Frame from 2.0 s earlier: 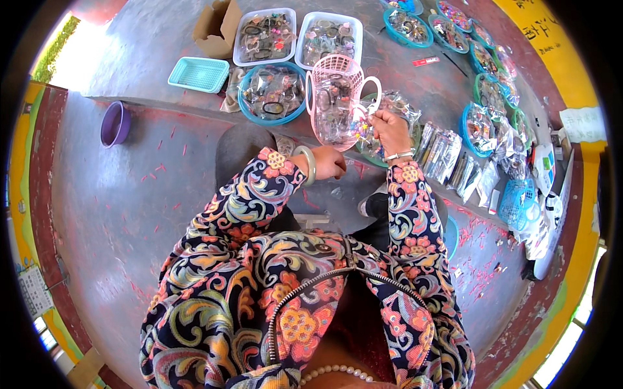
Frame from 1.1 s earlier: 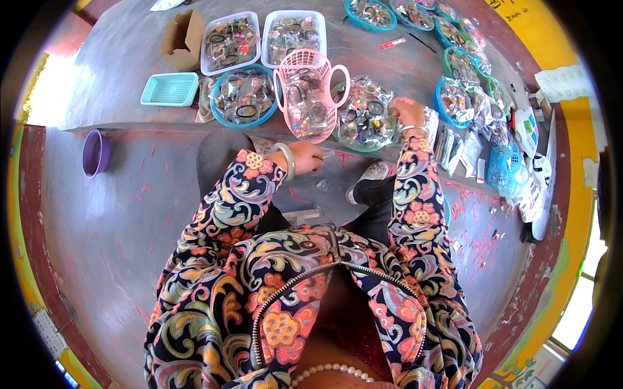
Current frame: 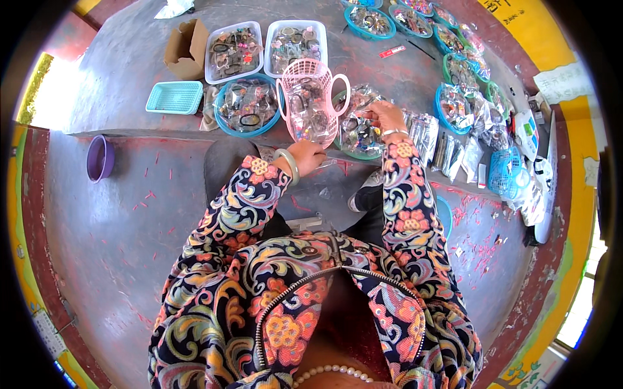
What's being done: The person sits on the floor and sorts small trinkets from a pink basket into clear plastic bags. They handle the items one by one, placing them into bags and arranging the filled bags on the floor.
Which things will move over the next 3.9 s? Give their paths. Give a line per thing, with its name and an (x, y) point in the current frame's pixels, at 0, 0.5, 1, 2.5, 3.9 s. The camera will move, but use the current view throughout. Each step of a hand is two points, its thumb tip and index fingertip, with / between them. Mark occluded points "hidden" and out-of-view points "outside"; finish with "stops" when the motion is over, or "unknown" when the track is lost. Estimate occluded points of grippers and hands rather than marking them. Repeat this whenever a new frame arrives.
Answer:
bagged black hair tie with pale charm: (362, 117) (340, 122) (325, 117) stops
left hand: (325, 157)/(323, 156) (318, 130)/(320, 105) (318, 122)/(325, 122) (317, 127)/(322, 131) (323, 130)/(323, 135)
right hand: (373, 106)/(370, 109) (364, 127)/(361, 128) (356, 115)/(350, 118) (338, 126)/(337, 130) (335, 128)/(335, 131)

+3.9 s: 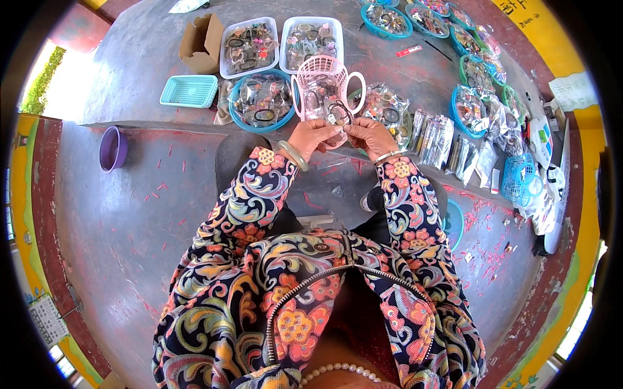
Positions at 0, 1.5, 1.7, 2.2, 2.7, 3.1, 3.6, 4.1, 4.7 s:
bagged black hair tie with pale charm: (338, 116) (341, 127) (344, 132) (355, 122) (356, 121) (353, 121) (329, 105) (329, 115) hidden
left hand: (336, 127)/(336, 132) (337, 131)/(337, 132) (340, 138)/(340, 139) (335, 128)/(337, 130) (335, 126)/(337, 125) (331, 122)/(336, 121) (311, 105)/(315, 105) (327, 122)/(323, 121) (328, 110)/(331, 108)
right hand: (348, 125)/(348, 128) (358, 114)/(354, 118) (355, 115)/(351, 119) (373, 108)/(369, 109) (372, 107)/(369, 109) (371, 107)/(367, 109) (387, 104)/(376, 106) stops

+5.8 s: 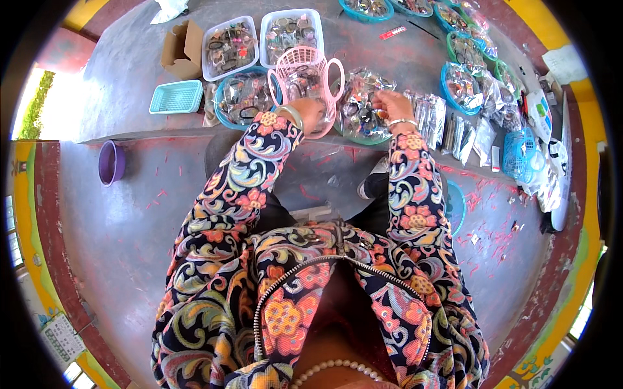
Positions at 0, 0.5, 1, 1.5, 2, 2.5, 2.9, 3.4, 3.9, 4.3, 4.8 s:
bagged dark hair tie with orange and teal charm: (366, 113) (360, 107) (358, 87) (324, 104) (324, 105) (327, 107) (329, 109) (324, 119) (317, 106) (315, 109) (315, 111)
left hand: (315, 116)/(314, 115) (319, 147)/(317, 146) (320, 131)/(316, 128) (310, 100)/(317, 100) (310, 101)/(318, 100) (313, 100)/(320, 101) (314, 102)/(322, 103) (320, 110)/(325, 113) (313, 99)/(317, 99) stops
right hand: (377, 90)/(374, 93) (362, 94)/(362, 101) (376, 77)/(374, 79) (352, 99)/(351, 98) (347, 95)/(345, 94) (349, 92)/(345, 92) (348, 91)/(344, 90) (337, 95)/(331, 96) (332, 99)/(328, 99) (328, 104)/(327, 103) (326, 104)/(326, 104)

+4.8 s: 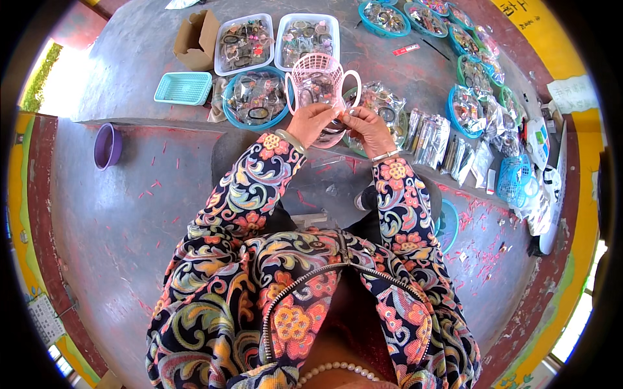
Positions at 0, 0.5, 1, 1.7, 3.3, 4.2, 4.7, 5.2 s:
bagged dark hair tie with orange and teal charm: (337, 121) (344, 118) (342, 118) (343, 122) (348, 119) (346, 124) (345, 122) (329, 108)
left hand: (336, 107)/(341, 110) (342, 114)/(347, 107) (342, 119)/(346, 114) (344, 117)/(347, 116) (338, 124)/(342, 117) (339, 120)/(341, 120) (340, 119)/(340, 123) (326, 104)/(328, 108)
right hand: (348, 116)/(347, 115) (355, 111)/(356, 111) (360, 111)/(356, 112) (357, 114)/(355, 112) (359, 113)/(360, 112) (352, 120)/(352, 115) (355, 114)/(350, 113) (345, 120)/(343, 124)

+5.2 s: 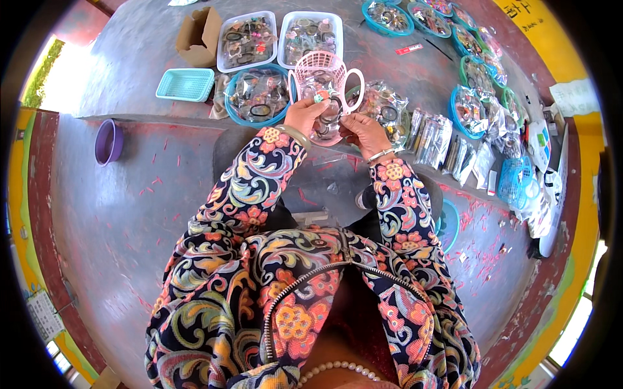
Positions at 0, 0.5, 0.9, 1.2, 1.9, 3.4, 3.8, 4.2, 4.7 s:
bagged dark hair tie with orange and teal charm: (329, 106) (327, 104) (327, 102) (337, 101) (354, 117) (349, 129) (325, 87) (308, 84) (319, 80)
left hand: (326, 101)/(327, 105) (328, 104)/(329, 104) (324, 101)/(327, 97) (335, 106)/(337, 99) (344, 120)/(346, 117) (337, 136)/(332, 136) (287, 85)/(293, 90) (287, 85)/(292, 89) (305, 89)/(312, 96)
right hand: (345, 118)/(343, 121) (343, 120)/(342, 124) (344, 114)/(341, 117) (355, 109)/(353, 109) (369, 108)/(373, 109) (359, 122)/(358, 123) (348, 83)/(346, 87) (321, 83)/(318, 86) (410, 120)/(407, 120)

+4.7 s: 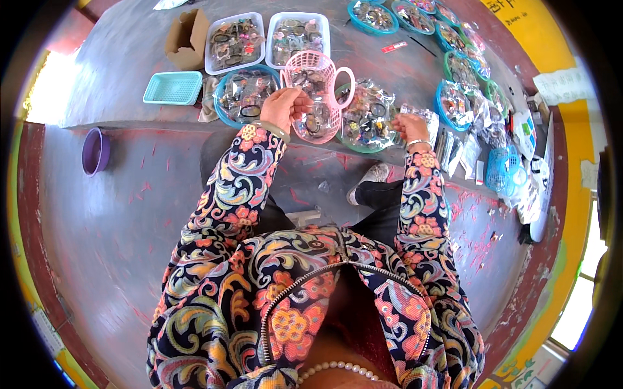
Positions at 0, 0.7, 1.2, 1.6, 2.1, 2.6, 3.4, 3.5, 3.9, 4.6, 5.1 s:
bagged hair tie with blue bow: (378, 128) (375, 129) (370, 124) (346, 126) (337, 114) (330, 120) (333, 123) (335, 121) (333, 120) stops
left hand: (296, 88)/(303, 94) (311, 97)/(313, 107) (312, 99)/(316, 108) (334, 121)/(334, 122) (327, 114)/(329, 113) (325, 108)/(326, 106) (324, 107)/(324, 107) (323, 110)/(323, 107) (322, 114)/(324, 110) (320, 111)/(324, 109) (319, 104)/(321, 107)
right hand: (399, 115)/(396, 116) (368, 139)/(371, 135) (377, 116)/(375, 117) (366, 117)/(357, 115) (345, 117)/(344, 115) stops

